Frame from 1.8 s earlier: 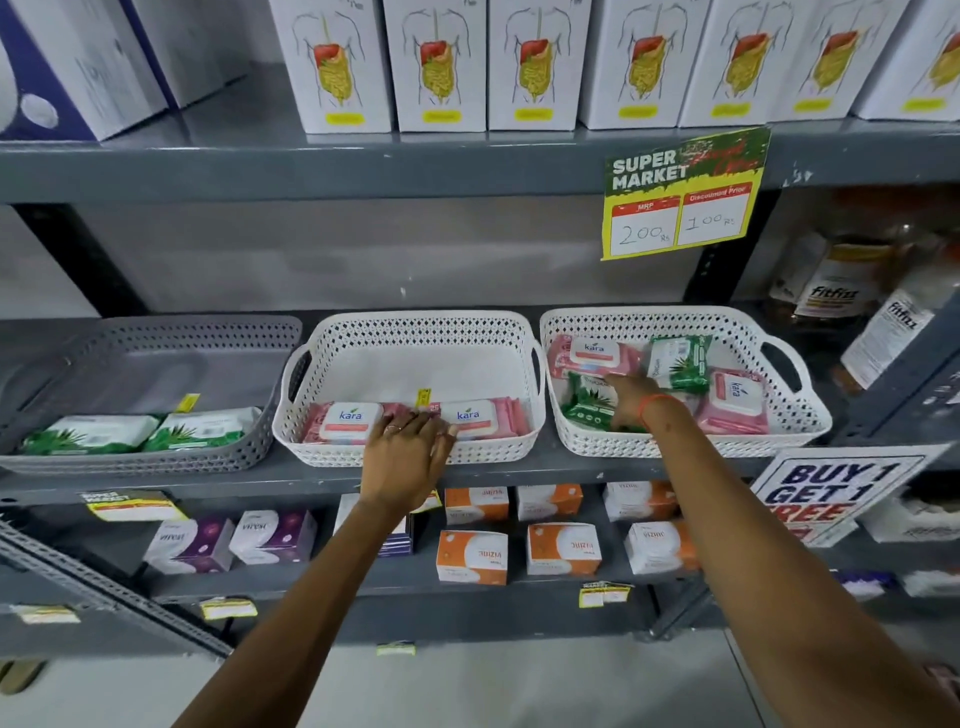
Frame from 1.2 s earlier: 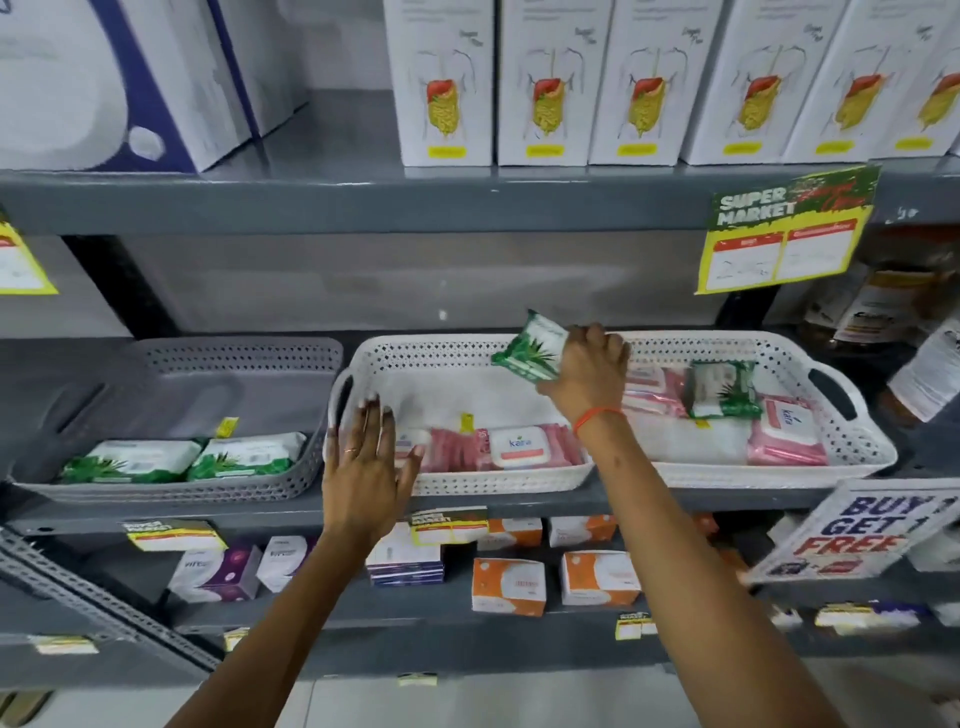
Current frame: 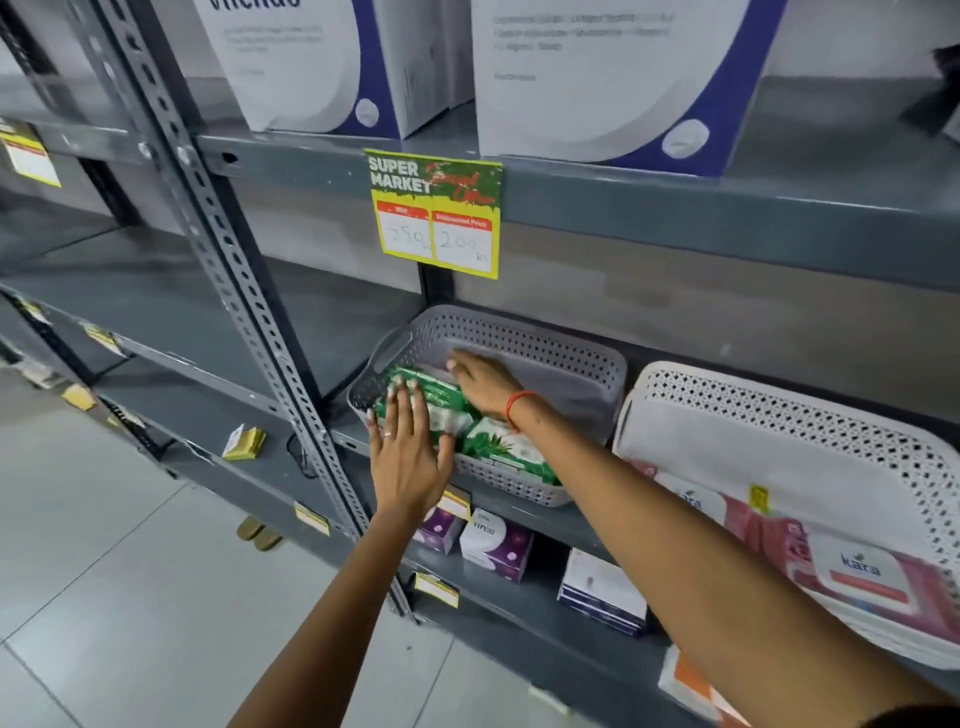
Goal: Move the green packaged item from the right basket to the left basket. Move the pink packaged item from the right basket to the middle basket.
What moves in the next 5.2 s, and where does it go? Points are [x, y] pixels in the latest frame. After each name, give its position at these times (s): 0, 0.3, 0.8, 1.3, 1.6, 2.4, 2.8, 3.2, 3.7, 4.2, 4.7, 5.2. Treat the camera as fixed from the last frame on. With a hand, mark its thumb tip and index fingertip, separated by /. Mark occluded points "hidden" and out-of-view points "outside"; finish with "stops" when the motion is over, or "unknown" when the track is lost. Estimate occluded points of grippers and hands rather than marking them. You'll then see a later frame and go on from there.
green and white wipes pack: [510, 449] [510, 449] [510, 449] outside outside outside outside outside [589, 367] [517, 416] [539, 419] [539, 419]
left hand: [455, 428]/[421, 383] [619, 456]/[589, 402] [901, 573]/[818, 504] [883, 572]/[816, 527] [879, 569]/[809, 528] [885, 568]/[809, 529] [882, 566]/[807, 529] [817, 538]/[750, 468] [505, 452]/[470, 441] [511, 437]/[471, 402] [772, 553]/[728, 486] [750, 540]/[696, 498]
right hand: [457, 364]/[455, 356] [615, 365]/[612, 354] outside outside outside outside outside outside [587, 393]/[608, 347] [536, 404]/[536, 383] outside outside

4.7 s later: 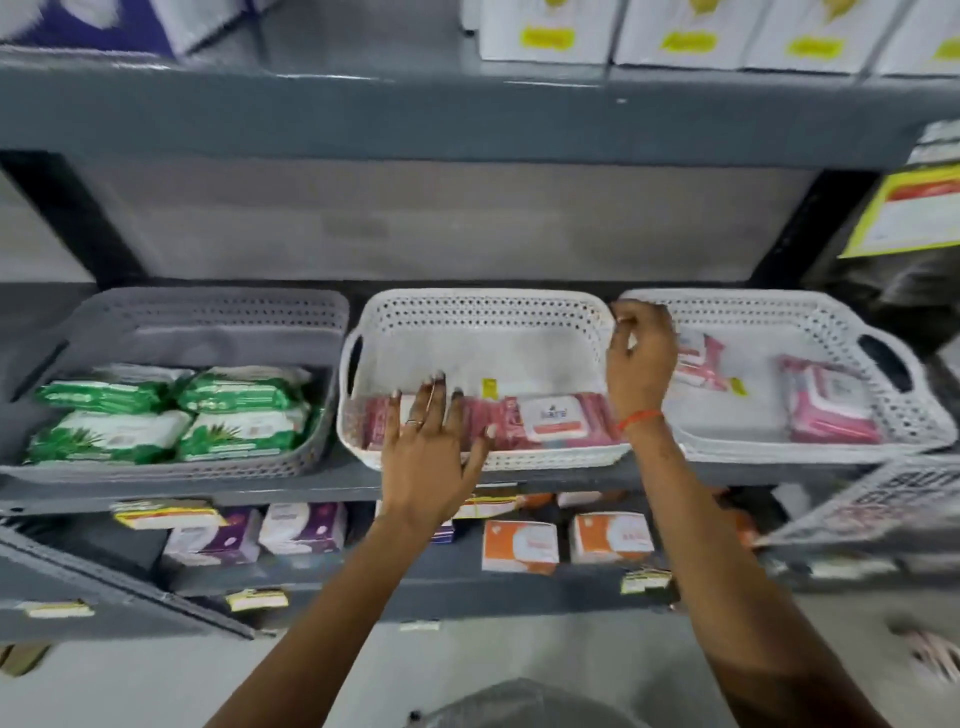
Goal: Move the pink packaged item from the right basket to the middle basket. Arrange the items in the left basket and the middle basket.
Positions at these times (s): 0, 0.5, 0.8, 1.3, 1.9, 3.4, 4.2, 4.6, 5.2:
green and white wipes pack: [114, 390] [114, 390] [114, 390] [114, 390] [114, 390] [114, 390] [114, 390] [152, 368] [154, 366]
green and white wipes pack: [245, 390] [245, 390] [245, 390] [245, 390] [245, 390] [231, 388] [252, 366] [250, 359] [243, 366]
pink Kara wipes pack: [690, 360] [675, 316] [525, 289] [423, 373] stops
pink Kara wipes pack: [828, 401] [828, 401] [828, 401] [828, 401] [837, 399] [571, 371] stops
left hand: [481, 431]/[449, 388] [463, 428]/[427, 408] [444, 416]/[389, 376] [471, 430]/[440, 388] [551, 430]/[521, 412] [193, 432]/[154, 410] [142, 439]/[115, 415] [147, 442]/[120, 419] [164, 438]/[148, 419]
right hand: [624, 328]/[616, 315] [666, 341]/[707, 308] [521, 335]/[549, 272] [516, 329]/[508, 333] [778, 403]/[816, 398] [229, 388]/[254, 357] [167, 372]/[184, 323] [176, 389]/[153, 347] [224, 361]/[219, 328]

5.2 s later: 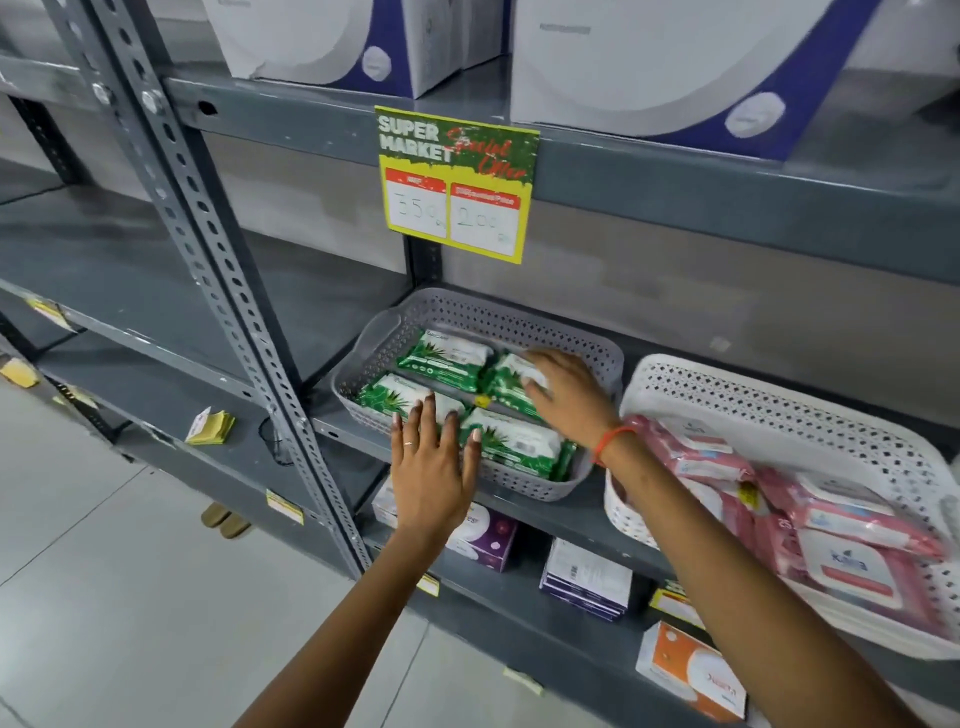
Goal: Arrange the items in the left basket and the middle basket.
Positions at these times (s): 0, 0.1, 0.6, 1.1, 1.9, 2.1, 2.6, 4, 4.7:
green and white wipes pack: [519, 384] [549, 395] stops
pink Kara wipes pack: [847, 507] [847, 507] [847, 507] [847, 507] [801, 473] [815, 477] [838, 489] stops
left hand: [475, 431]/[452, 406] [531, 448]/[500, 412] [655, 489]/[618, 433] [662, 490]/[620, 429] [707, 522]/[685, 461] [738, 490]/[718, 432] [736, 472]/[732, 426] [480, 383]/[471, 342] unknown
right hand: [525, 380]/[525, 349] [602, 397]/[599, 360] [677, 456]/[684, 399] [708, 457]/[719, 403] [799, 507]/[807, 445] [805, 484]/[831, 433] [790, 492]/[814, 451] [502, 396]/[508, 364] unknown

